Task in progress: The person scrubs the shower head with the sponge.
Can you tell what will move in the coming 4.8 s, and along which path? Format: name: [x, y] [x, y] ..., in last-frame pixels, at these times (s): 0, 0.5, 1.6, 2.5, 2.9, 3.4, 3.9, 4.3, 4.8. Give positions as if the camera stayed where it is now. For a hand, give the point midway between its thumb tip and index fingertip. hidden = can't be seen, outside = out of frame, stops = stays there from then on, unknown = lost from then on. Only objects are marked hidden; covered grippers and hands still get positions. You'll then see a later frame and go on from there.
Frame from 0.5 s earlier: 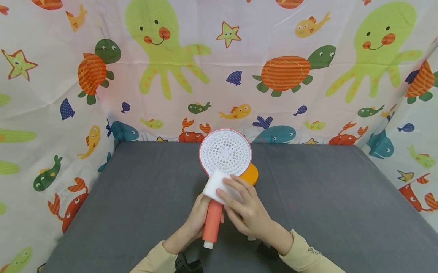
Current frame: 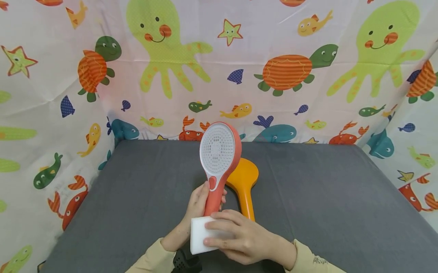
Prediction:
coral red shower head: [217, 176] [218, 172] [214, 174] [216, 172] [213, 174] [209, 168] [212, 171] [213, 173] [215, 170]
white sponge: [208, 234] [220, 190] [209, 205] [222, 183] [225, 181] [218, 185] [214, 187] [215, 194] [216, 182]
right hand: [216, 240] [222, 205] [215, 217] [223, 196] [224, 194] [217, 201] [217, 200] [218, 207] [217, 197]

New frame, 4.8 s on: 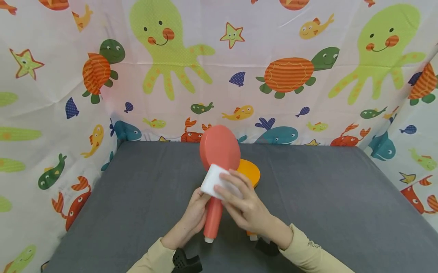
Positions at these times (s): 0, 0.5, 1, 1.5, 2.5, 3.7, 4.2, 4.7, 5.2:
coral red shower head: [218, 171] [213, 171] [219, 171] [218, 172] [215, 172] [214, 178] [215, 177] [217, 175] [216, 180]
white sponge: [218, 183] [208, 229] [223, 177] [220, 188] [218, 182] [208, 219] [220, 189] [217, 188] [211, 240]
left hand: [220, 186] [217, 180] [221, 182] [222, 182] [217, 179] [214, 182] [215, 179] [216, 181] [216, 184]
right hand: [220, 197] [214, 236] [224, 192] [224, 200] [218, 197] [214, 230] [222, 204] [219, 206] [216, 251]

